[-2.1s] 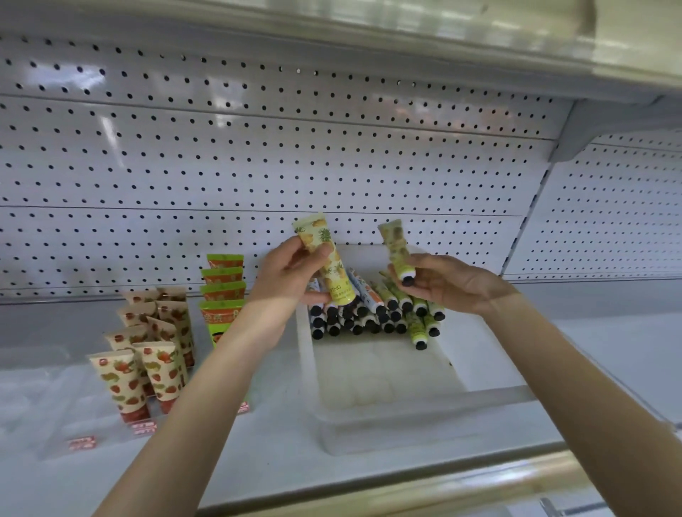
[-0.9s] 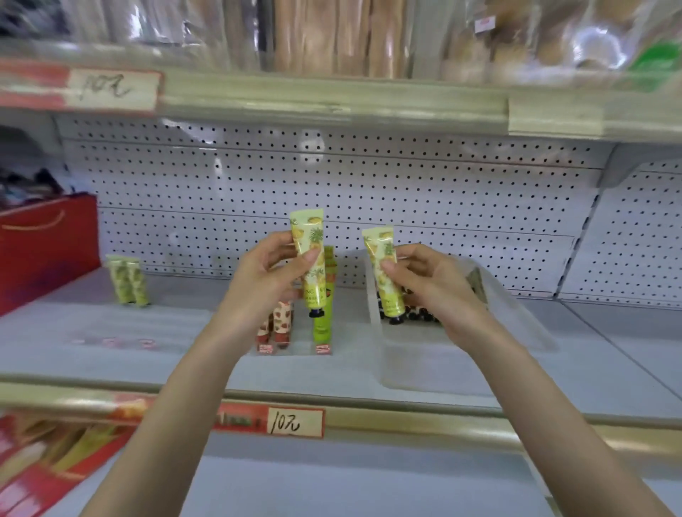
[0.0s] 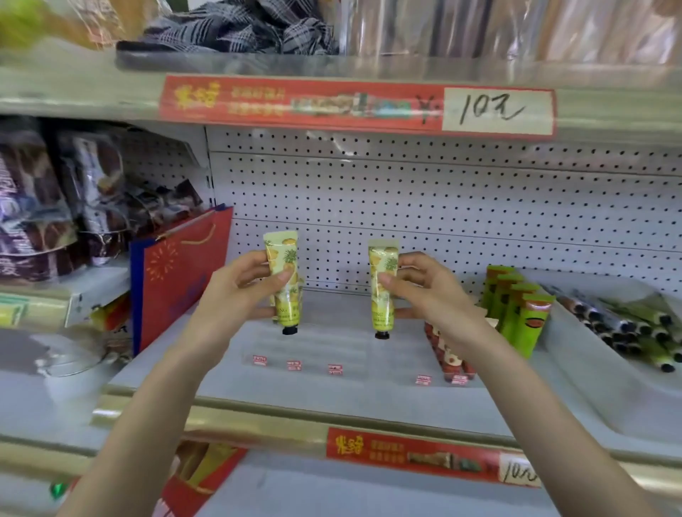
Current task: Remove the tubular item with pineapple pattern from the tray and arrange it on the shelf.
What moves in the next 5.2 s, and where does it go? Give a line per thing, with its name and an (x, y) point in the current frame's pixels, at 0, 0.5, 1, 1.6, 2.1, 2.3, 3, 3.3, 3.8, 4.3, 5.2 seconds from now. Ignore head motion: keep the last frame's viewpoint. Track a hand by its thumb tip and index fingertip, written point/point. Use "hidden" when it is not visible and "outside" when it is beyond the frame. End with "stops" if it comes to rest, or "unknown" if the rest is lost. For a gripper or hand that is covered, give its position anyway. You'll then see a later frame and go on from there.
yellow-green pineapple tube: (285, 281) (251, 275) (215, 277) (214, 279) (215, 280) (215, 281) (243, 288) (248, 293) (282, 293) (286, 306) (284, 305)
yellow-green pineapple tube: (384, 289) (343, 280) (277, 289) (266, 300) (267, 304) stops
left hand: (287, 270)/(289, 257) (254, 263)/(254, 255) (218, 269)/(220, 260) (218, 273)/(219, 263) (219, 273)/(221, 263) (219, 273)/(220, 264) (247, 286)/(246, 272) (253, 292)/(249, 273) (236, 331)/(236, 320) (240, 328)/(238, 337) (221, 314)/(243, 287)
right hand: (379, 274)/(383, 265) (339, 269)/(343, 260) (275, 283)/(282, 277) (264, 299)/(271, 290) (264, 304)/(271, 292) (265, 305)/(272, 292) (253, 269)/(253, 263) (254, 278)/(257, 269) (285, 283)/(287, 276) (287, 297)/(290, 288) (312, 276)/(311, 278)

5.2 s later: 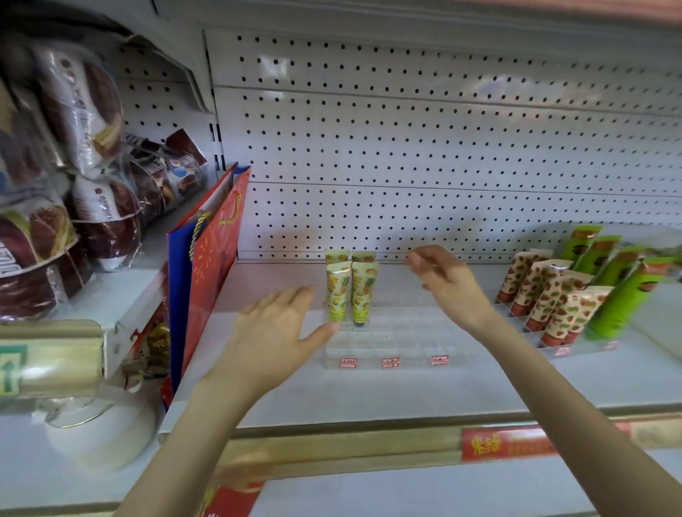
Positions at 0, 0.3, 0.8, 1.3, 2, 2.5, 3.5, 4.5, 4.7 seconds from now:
left hand: (337, 324)/(318, 277) (385, 310)/(359, 253) (597, 346)/(521, 263) outside outside outside outside outside outside
right hand: (411, 255)/(404, 257) (467, 317)/(468, 273) (678, 359)/(655, 299) outside outside outside outside outside outside

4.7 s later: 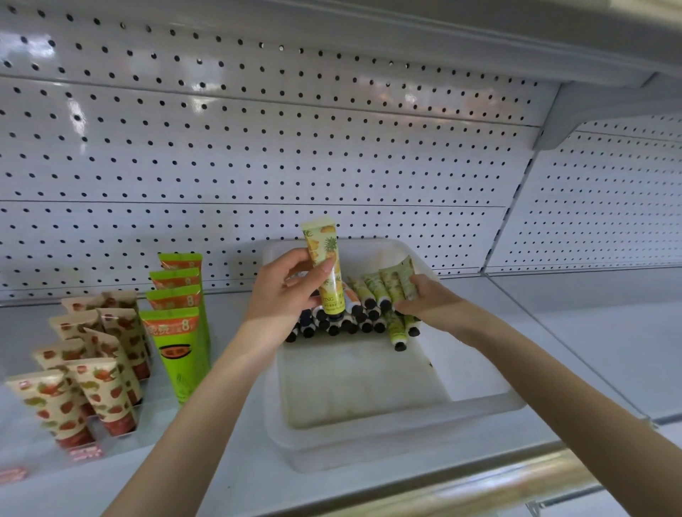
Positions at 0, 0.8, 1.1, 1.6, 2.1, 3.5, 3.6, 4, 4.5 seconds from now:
yellow-green pineapple tube: (326, 269) (313, 265) (303, 253) (241, 285) (115, 426) outside outside outside outside
yellow-green pineapple tube: (408, 281) (388, 270) (382, 249) (337, 294) (273, 401) outside outside outside outside
left hand: (331, 259)/(333, 254) (317, 255)/(321, 249) (310, 242)/(313, 236) (243, 268)/(245, 250) (110, 406)/(120, 374) outside outside outside outside
right hand: (395, 301)/(399, 282) (388, 278)/(390, 280) (375, 248)/(375, 256) (335, 287)/(331, 277) (273, 375)/(271, 351) outside outside outside outside

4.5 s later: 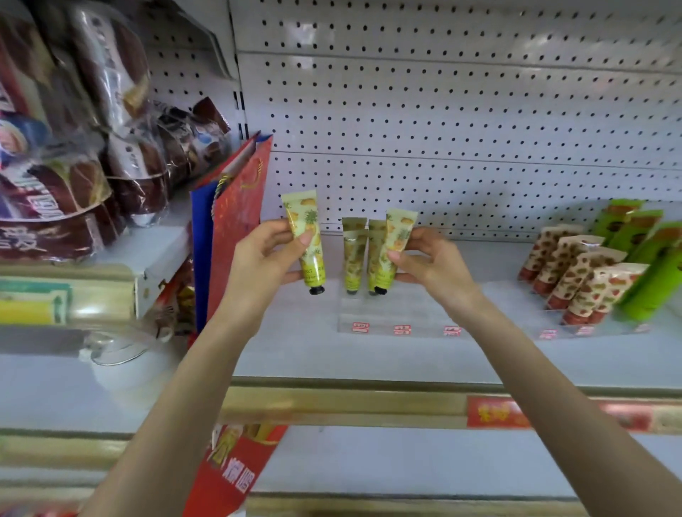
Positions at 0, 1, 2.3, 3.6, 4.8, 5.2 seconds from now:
yellow-green pineapple tube: (307, 242) (324, 241) (352, 244) (348, 271) (353, 273) (353, 271)
yellow-green pineapple tube: (391, 250) (377, 273) stops
left hand: (307, 232)/(307, 223) (324, 231)/(322, 222) (356, 238)/(356, 223) (331, 291)/(320, 268) stops
right hand: (389, 252)/(393, 242) (372, 277)/(377, 262) (355, 213)/(357, 203) (341, 253)/(343, 247) (347, 254)/(347, 245) (367, 239)/(368, 229)

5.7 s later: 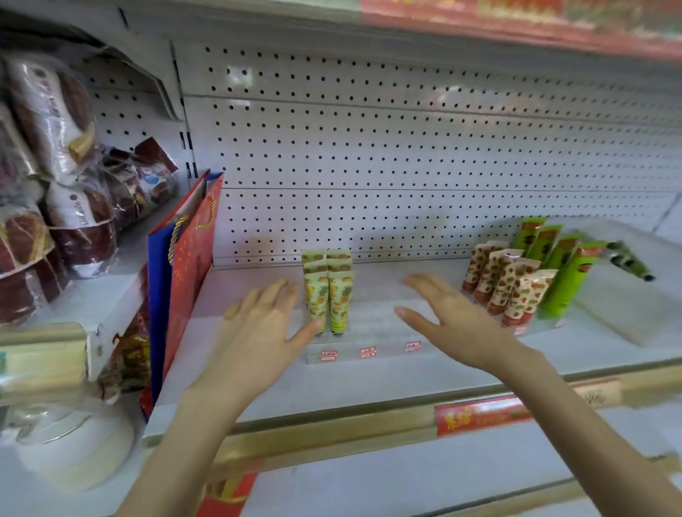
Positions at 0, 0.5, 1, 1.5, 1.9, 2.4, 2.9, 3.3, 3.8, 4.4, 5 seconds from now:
yellow-green pineapple tube: hidden hidden hidden hidden hidden (653, 246) (605, 253) (619, 243) (636, 211) (643, 208) (643, 214)
left hand: (322, 321)/(299, 283) (456, 318)/(407, 281) outside/(601, 269) outside/(678, 221) outside (676, 250)/(645, 232) (664, 240)/(633, 229) (656, 236)/(631, 225) (643, 211)/(622, 200) (644, 204)/(640, 201) (646, 211)/(641, 207)
right hand: (397, 306)/(397, 275) (548, 331)/(531, 281) outside outside outside (657, 247)/(638, 230) (614, 251)/(599, 247) (619, 250)/(625, 250) (647, 224)/(620, 218) (645, 207)/(635, 207) (610, 245)/(592, 238)

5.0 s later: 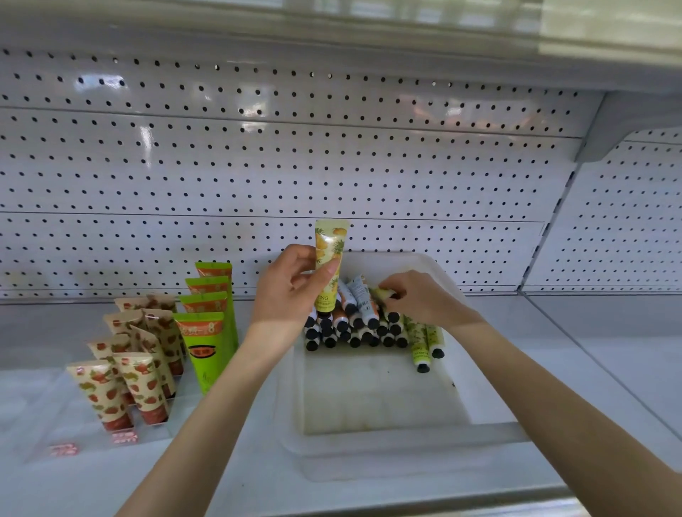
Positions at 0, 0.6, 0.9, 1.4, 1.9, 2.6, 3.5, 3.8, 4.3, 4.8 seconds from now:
yellow-green pineapple tube: (328, 267) (329, 271) (320, 269) (284, 263) (235, 302) outside outside outside outside outside
yellow-green pineapple tube: (383, 295) (391, 291) (399, 275) (373, 263) (359, 318) outside outside outside outside outside
left hand: (337, 261)/(331, 255) (338, 266)/(333, 260) (329, 263)/(323, 258) (295, 255)/(290, 250) (245, 290)/(244, 279) outside outside outside outside outside
right hand: (386, 298)/(377, 286) (403, 305)/(404, 288) (402, 297)/(401, 281) (377, 272)/(371, 247) (349, 304)/(349, 290) (198, 420)/(174, 402) outside outside outside outside

